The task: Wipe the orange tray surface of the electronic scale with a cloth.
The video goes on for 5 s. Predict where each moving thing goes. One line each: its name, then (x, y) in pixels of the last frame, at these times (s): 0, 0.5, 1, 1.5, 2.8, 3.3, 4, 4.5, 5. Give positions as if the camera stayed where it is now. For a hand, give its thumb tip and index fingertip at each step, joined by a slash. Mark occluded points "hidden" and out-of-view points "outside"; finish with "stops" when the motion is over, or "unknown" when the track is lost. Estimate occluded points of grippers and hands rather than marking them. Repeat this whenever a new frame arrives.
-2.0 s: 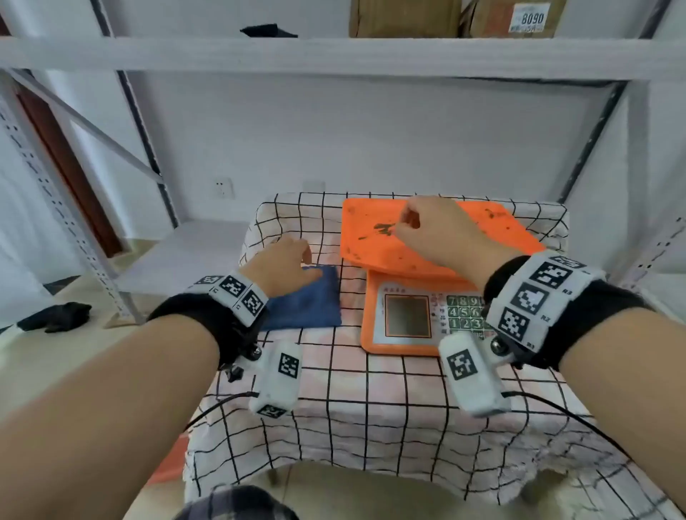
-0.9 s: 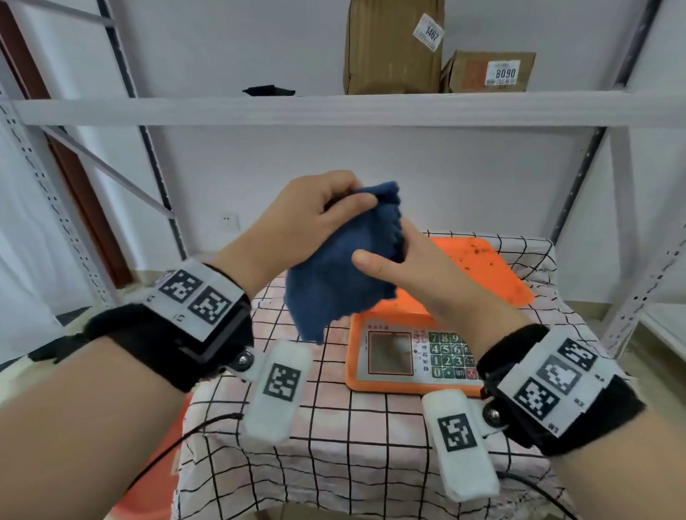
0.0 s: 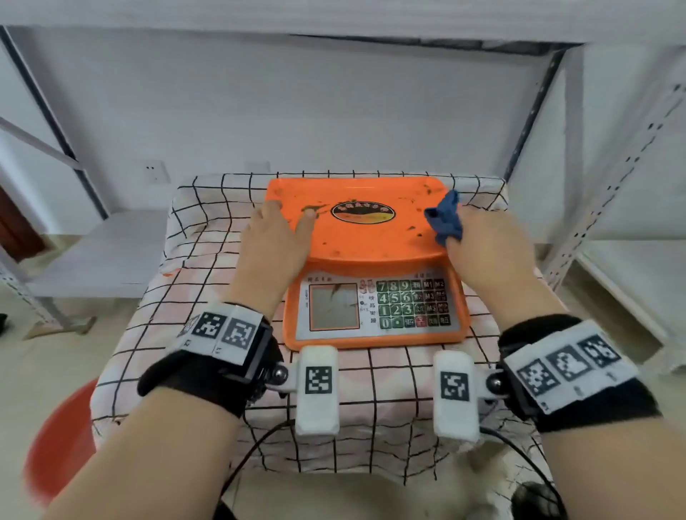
blue cloth: (445, 219) (463, 251) (453, 246) (459, 245) (409, 240) (398, 225) (408, 238) (456, 260) (475, 267)
left hand: (310, 209)/(277, 202) (271, 223)/(267, 202) (280, 212)/(274, 195) (279, 207)/(278, 195) (310, 212)/(302, 189) (301, 214)/(292, 191) (268, 213)/(267, 212) (263, 217)/(269, 237) (266, 234)/(278, 241)
right hand: (458, 229)/(458, 225) (448, 234)/(455, 240) (465, 203)/(457, 210) (451, 204)/(449, 202) (417, 237)/(423, 254) (407, 225)/(403, 239) (416, 240)/(418, 249) (448, 221)/(449, 237) (469, 235)/(466, 243)

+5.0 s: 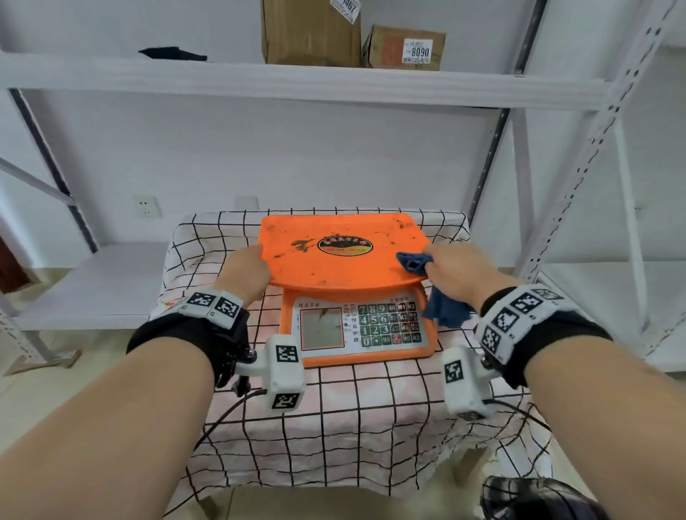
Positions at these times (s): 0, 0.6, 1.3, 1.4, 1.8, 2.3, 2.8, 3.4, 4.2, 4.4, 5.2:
blue cloth: (437, 289) (418, 300) (425, 276) (417, 267) (427, 274) (416, 261) (413, 257) (403, 256) (409, 248) (438, 281) (437, 282)
left hand: (261, 266)/(271, 271) (266, 260)/(267, 264) (359, 242)/(364, 243) (348, 244)/(353, 257) (334, 245)/(358, 260) (342, 242)/(361, 257) (339, 240)/(362, 255) (341, 241)/(364, 252) (375, 252)/(365, 252) stops
right hand: (431, 263)/(429, 270) (411, 263)/(416, 278) (413, 258)/(404, 268) (401, 254)/(393, 260) (418, 257)/(410, 275) (414, 253)/(389, 255) (407, 247)/(393, 254) (401, 246)/(389, 252) (411, 243)/(413, 250) (422, 246)/(427, 257) (425, 254)/(428, 259)

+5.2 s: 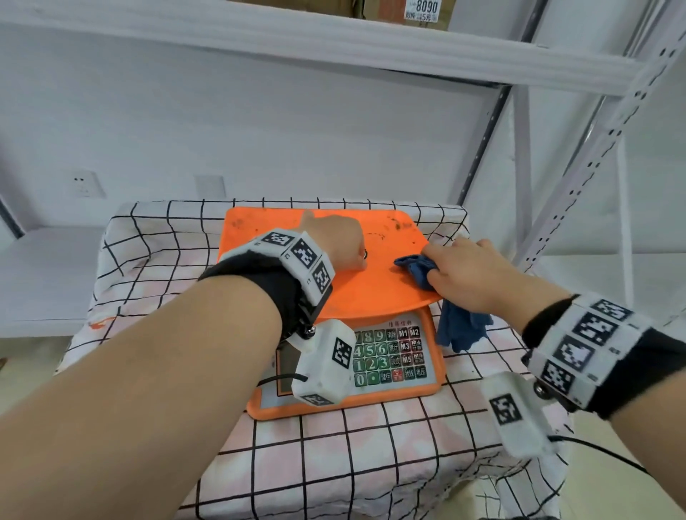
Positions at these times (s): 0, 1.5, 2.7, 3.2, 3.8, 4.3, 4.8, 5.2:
blue cloth: (445, 300) (421, 265) (434, 276) (450, 285) (470, 301) (463, 292) (457, 292) (465, 304)
left hand: (366, 256)/(356, 263) (364, 211)/(358, 208) (377, 221)/(374, 209) (396, 275)/(388, 260) (397, 270)/(397, 249) stops
right hand: (431, 265)/(434, 272) (399, 224)/(414, 253) (411, 254)/(423, 238) (420, 242)/(414, 247) (431, 260)/(436, 270) (428, 254)/(431, 262) (427, 254)/(432, 264) (435, 263)/(438, 276)

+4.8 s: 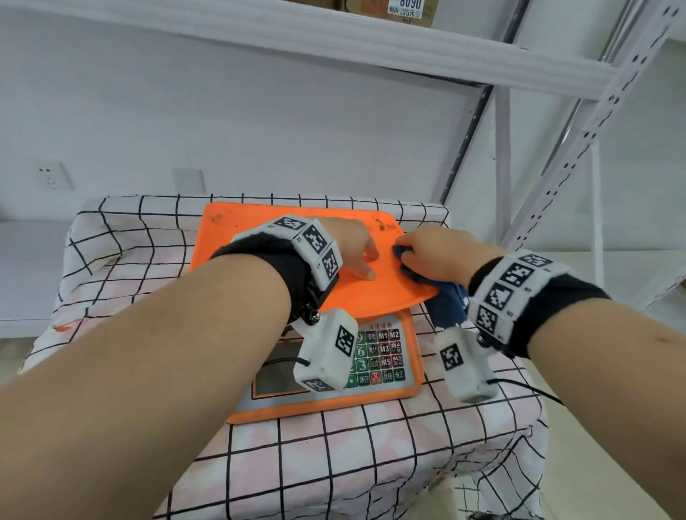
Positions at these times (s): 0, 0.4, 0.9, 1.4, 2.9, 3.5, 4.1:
blue cloth: (437, 292) (445, 303) (444, 302) (461, 323) (437, 299) (434, 308) (404, 285)
left hand: (377, 270)/(377, 250) (377, 271)/(377, 249) (377, 271)/(377, 250) (375, 275)/(372, 254) (356, 274)/(367, 273) (360, 270)/(368, 271) (331, 222)/(329, 211)
right hand: (408, 253)/(413, 264) (416, 262)/(419, 276) (414, 260)/(421, 271) (429, 275)/(425, 292) (415, 281)/(414, 289) (413, 279)/(415, 295) (381, 254)/(384, 262)

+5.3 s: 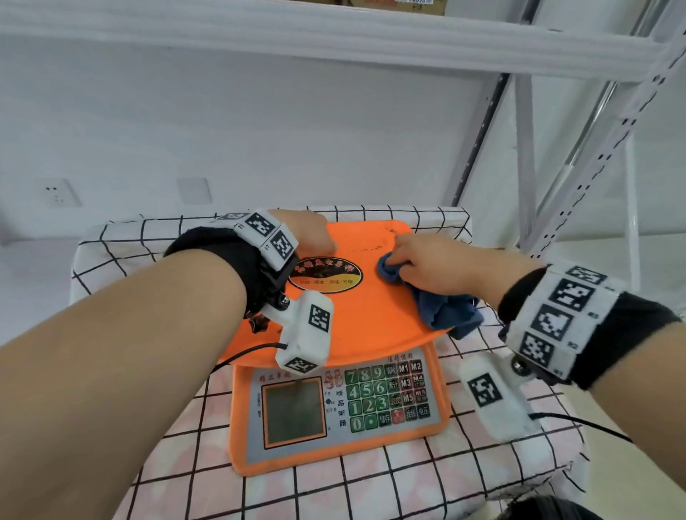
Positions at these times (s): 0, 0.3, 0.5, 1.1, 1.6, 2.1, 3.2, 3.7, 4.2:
blue cloth: (431, 300) (415, 284) (422, 297) (402, 279) (386, 282) (397, 283) (443, 316) (438, 298) (420, 275)
left hand: (334, 247)/(317, 245) (335, 246)/(318, 244) (334, 247)/(318, 242) (322, 239)/(314, 233) (313, 239)/(310, 241) (325, 237)/(332, 223) (361, 253)/(357, 233) (379, 256)/(356, 235) (375, 255)/(357, 235)
right hand: (404, 268)/(403, 275) (392, 257)/(382, 261) (405, 274)/(396, 283) (382, 253)/(382, 264) (373, 256)/(361, 265) (386, 260)/(370, 272) (427, 279)/(436, 290) (420, 268)/(428, 271) (407, 253)/(400, 246)

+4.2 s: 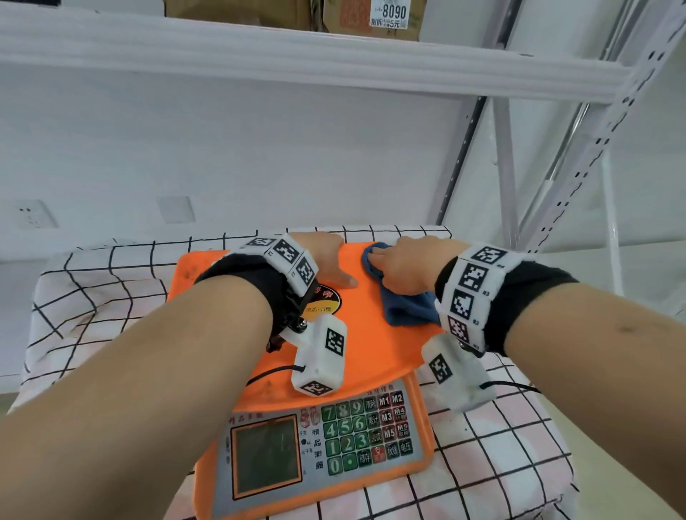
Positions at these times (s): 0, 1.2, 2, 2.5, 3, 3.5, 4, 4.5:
blue cloth: (402, 298) (403, 296) (403, 298) (407, 300) (403, 297) (390, 280) (391, 279) (402, 293)
left hand: (355, 278)/(337, 258) (355, 279)/(335, 261) (355, 281)/(334, 259) (354, 281)/(333, 262) (353, 282)/(333, 262) (354, 280)/(336, 244) (355, 279)/(337, 248) (354, 280)/(337, 241)
right hand: (387, 276)/(381, 268) (386, 273)/(371, 269) (368, 277)/(374, 273) (370, 279)/(378, 283) (368, 275)/(369, 276) (376, 260)/(375, 255) (378, 272)/(377, 262) (382, 272)/(388, 269)

